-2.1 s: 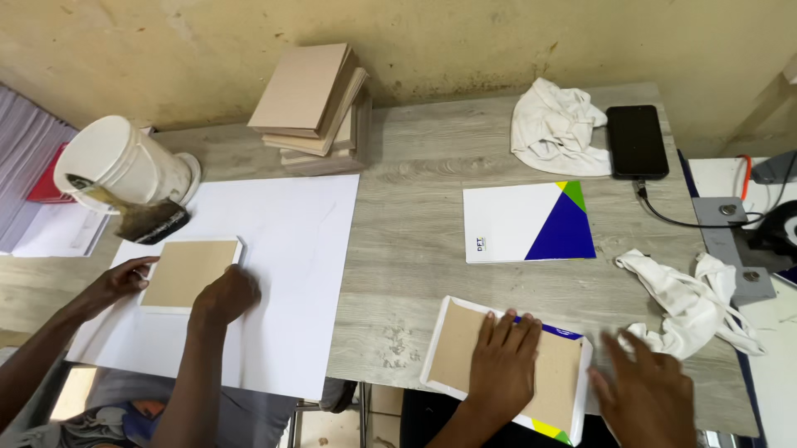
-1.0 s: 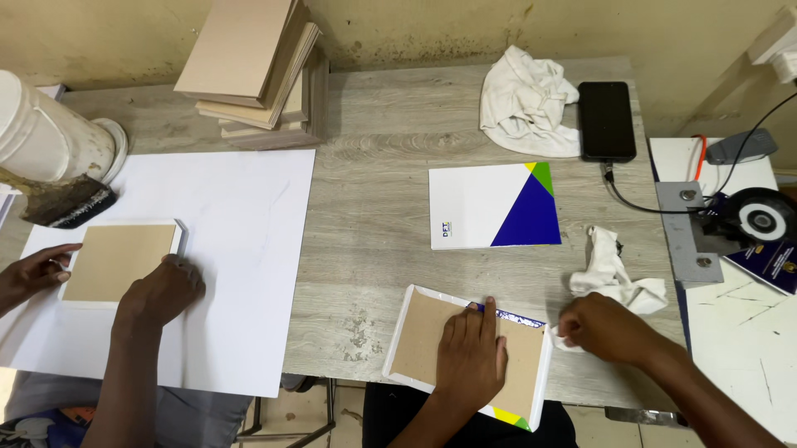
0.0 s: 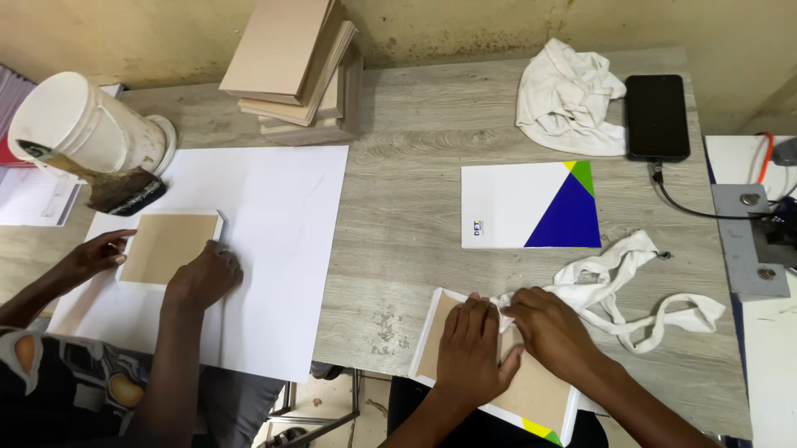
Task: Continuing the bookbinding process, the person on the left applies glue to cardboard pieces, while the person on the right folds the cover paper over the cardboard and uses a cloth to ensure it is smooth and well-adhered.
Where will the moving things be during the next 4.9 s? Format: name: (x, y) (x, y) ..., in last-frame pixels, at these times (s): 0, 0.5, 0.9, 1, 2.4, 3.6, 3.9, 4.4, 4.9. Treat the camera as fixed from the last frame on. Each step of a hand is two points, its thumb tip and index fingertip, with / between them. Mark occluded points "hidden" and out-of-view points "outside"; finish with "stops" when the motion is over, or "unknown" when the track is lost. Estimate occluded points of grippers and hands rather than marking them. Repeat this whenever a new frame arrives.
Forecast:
cardboard panel with printed cover paper: (498, 366) (494, 362) (498, 367) (497, 367) (503, 394) outside outside outside (524, 420)
ragged white cloth strip: (610, 289) (593, 285) (556, 276) (579, 282) (691, 316) stops
left hand: (520, 344)/(496, 308) (503, 337)/(473, 311) (486, 332)/(476, 332) (486, 333)/(475, 335) (485, 418)/(489, 438) (491, 434)/(495, 423) (492, 404)/(485, 420) (467, 419)/(509, 408) (451, 414)/(474, 390)
right hand: (523, 323)/(506, 317) (518, 316)/(487, 315) (463, 308)/(466, 310) (512, 310)/(503, 324) (491, 337)/(476, 328) (503, 408)/(496, 412) (500, 420)/(492, 425) (551, 412)/(587, 435) (673, 355)/(600, 308)

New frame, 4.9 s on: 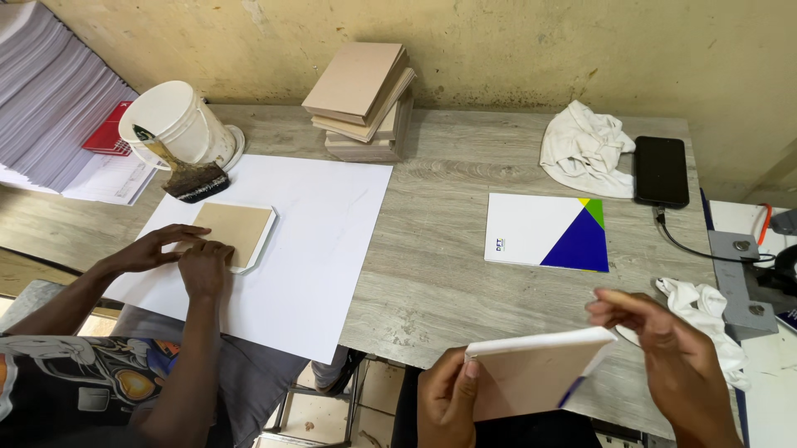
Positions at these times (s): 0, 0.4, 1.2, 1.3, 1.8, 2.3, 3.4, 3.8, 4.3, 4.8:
cardboard panel with printed cover paper: (533, 373) (510, 392) (451, 414) (453, 416) (468, 374) (497, 385) (503, 353) (504, 355) (498, 350) (500, 349)
ragged white cloth strip: (697, 317) (697, 317) (697, 317) (697, 317) (697, 317) (697, 317) (697, 317) (677, 314) (611, 278) (612, 280)
left hand: (473, 361)/(492, 352) (501, 370)/(510, 369) (461, 358)/(461, 374) (465, 350)/(469, 362) (421, 308)/(425, 332) (447, 317)/(423, 337) (513, 313)/(515, 281) (520, 318)/(518, 284) (517, 313)/(510, 305) (518, 313)/(507, 297)
right hand: (656, 320)/(601, 296) (507, 373)/(501, 364) (484, 372)/(471, 353) (477, 378)/(465, 354) (551, 334)/(520, 339) (554, 328)/(541, 327) (520, 342)/(516, 316) (630, 342)/(617, 325) (519, 287)/(513, 291) (515, 292)/(518, 294)

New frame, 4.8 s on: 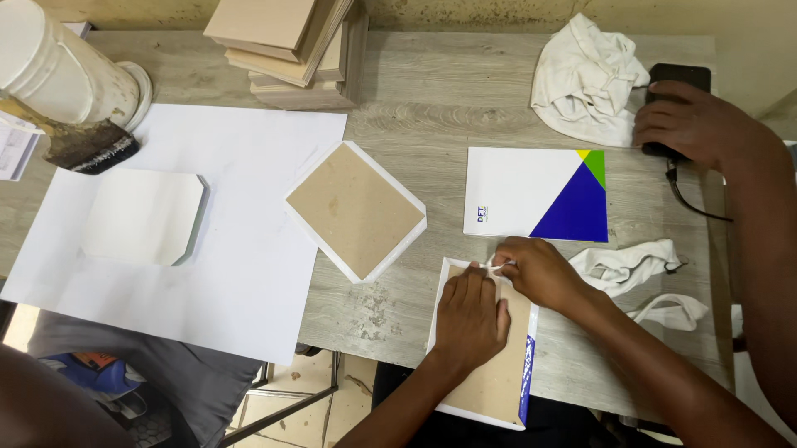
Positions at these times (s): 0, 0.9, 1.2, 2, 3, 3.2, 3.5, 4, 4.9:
cardboard panel with printed cover paper: (483, 345) (479, 348) (478, 348) (480, 353) outside outside outside outside outside
ragged white cloth strip: (623, 274) (635, 289) (577, 274) (712, 313) (682, 340) stops
left hand: (504, 302)/(490, 283) (506, 317)/(467, 271) (491, 309)/(469, 296) (403, 339)/(412, 350) (420, 421)/(419, 424) (426, 432)/(430, 438) (437, 446)/outside (464, 420)/(462, 429) (391, 414)/(465, 407)
right hand: (498, 269)/(502, 273) (517, 275)/(510, 267) (468, 259)/(456, 271) (623, 321)/(628, 302) (434, 407)/(437, 412) (443, 421)/(446, 423) (454, 430)/(455, 434) (472, 423)/(471, 424) (551, 392)/(552, 411)

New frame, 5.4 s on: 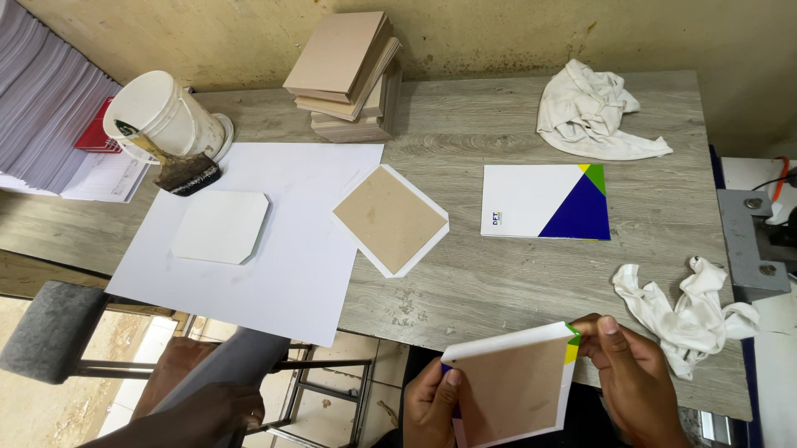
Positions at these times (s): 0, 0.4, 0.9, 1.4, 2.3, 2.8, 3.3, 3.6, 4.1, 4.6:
cardboard panel with printed cover paper: (511, 387) (501, 395) (486, 420) (488, 419) (484, 429) (478, 427) (476, 418) (484, 389) (503, 403) (501, 410)
left hand: (456, 369)/(476, 360) (454, 363)/(472, 362) (497, 384)/(498, 386) (496, 384)/(501, 379) (502, 389)/(499, 393) (494, 383)/(495, 389) (488, 374)/(492, 377) (449, 348)/(463, 347) (452, 357)/(468, 357) (445, 372)/(446, 394)
right hand: (607, 323)/(575, 328) (574, 339)/(557, 332) (493, 394)/(501, 384) (508, 381)/(507, 382) (511, 380)/(515, 382) (498, 371)/(500, 382) (501, 361)/(492, 367) (567, 326)/(551, 315) (568, 345)/(552, 338) (566, 352)/(547, 343)

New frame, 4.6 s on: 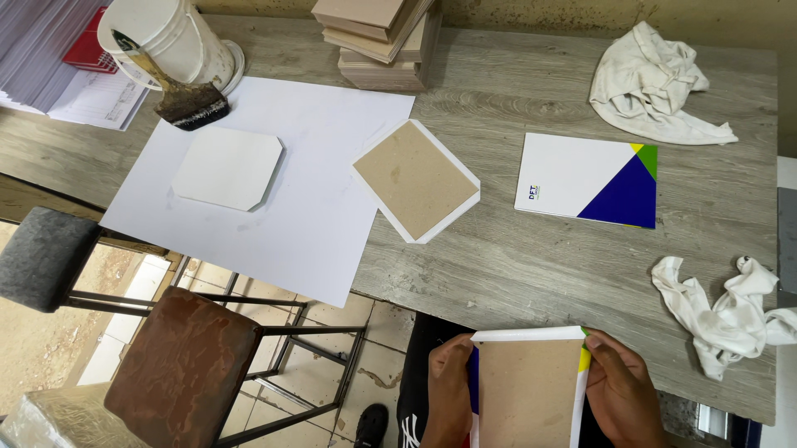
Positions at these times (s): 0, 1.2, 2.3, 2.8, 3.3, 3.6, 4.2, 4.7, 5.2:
cardboard panel with printed cover paper: (527, 392) (523, 396) (525, 396) (527, 398) (526, 368) (529, 314) (532, 305) (528, 312) (515, 315)
ragged white cloth strip: (722, 315) (722, 315) (722, 315) (722, 315) (722, 315) (722, 315) (722, 315) (722, 315) (587, 243)
left hand: (470, 348)/(471, 370) (467, 347)/(455, 372) (468, 346)/(480, 361) (472, 348)/(455, 363) (483, 318)/(497, 288) (520, 267)/(498, 237) (533, 272)/(532, 241) (545, 297)/(550, 260) (536, 297)/(533, 282)
right hand: (593, 339)/(572, 328) (584, 344)/(570, 334) (584, 345)/(569, 336) (580, 352)/(561, 344) (585, 315)/(570, 308) (582, 257)/(570, 243) (573, 288)/(558, 260) (583, 321)/(582, 294) (488, 249)/(494, 248)

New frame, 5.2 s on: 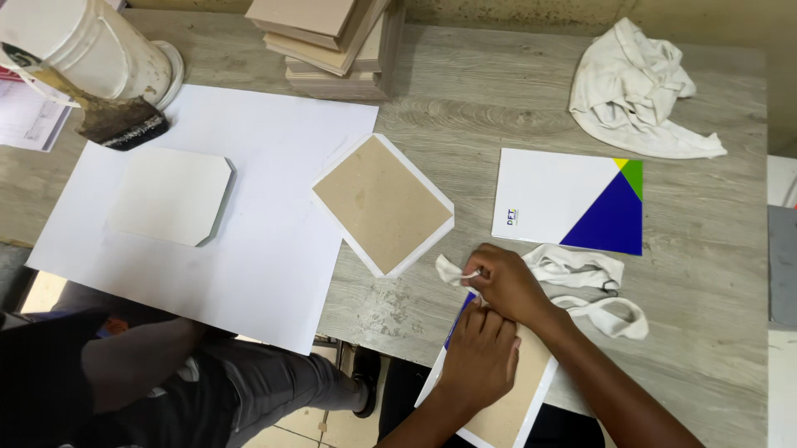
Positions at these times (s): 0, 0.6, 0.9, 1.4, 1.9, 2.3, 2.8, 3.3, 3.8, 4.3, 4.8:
cardboard panel with printed cover paper: (492, 373) (489, 370) (491, 368) (498, 375) (507, 361) (559, 339) (596, 197) stops
ragged white cloth strip: (567, 276) (582, 292) (634, 305) (751, 341) (749, 389) stops
left hand: (515, 342)/(511, 326) (507, 341)/(506, 328) (509, 342)/(505, 328) (476, 341)/(476, 320) (455, 389)/(463, 376) (420, 343)/(429, 337) (328, 295)/(342, 281) (324, 280)/(338, 267) (301, 272)/(323, 259) (304, 268)/(327, 252) (310, 263)/(333, 247)
right hand: (462, 281)/(468, 280) (470, 281)/(479, 280) (542, 319)/(559, 323) (671, 318)/(674, 344) (583, 301)/(567, 330) (648, 284)/(640, 317) (616, 276)/(591, 282) (570, 300)/(551, 302) (567, 304)/(548, 303) (470, 180)/(462, 182) (464, 170)/(456, 181)

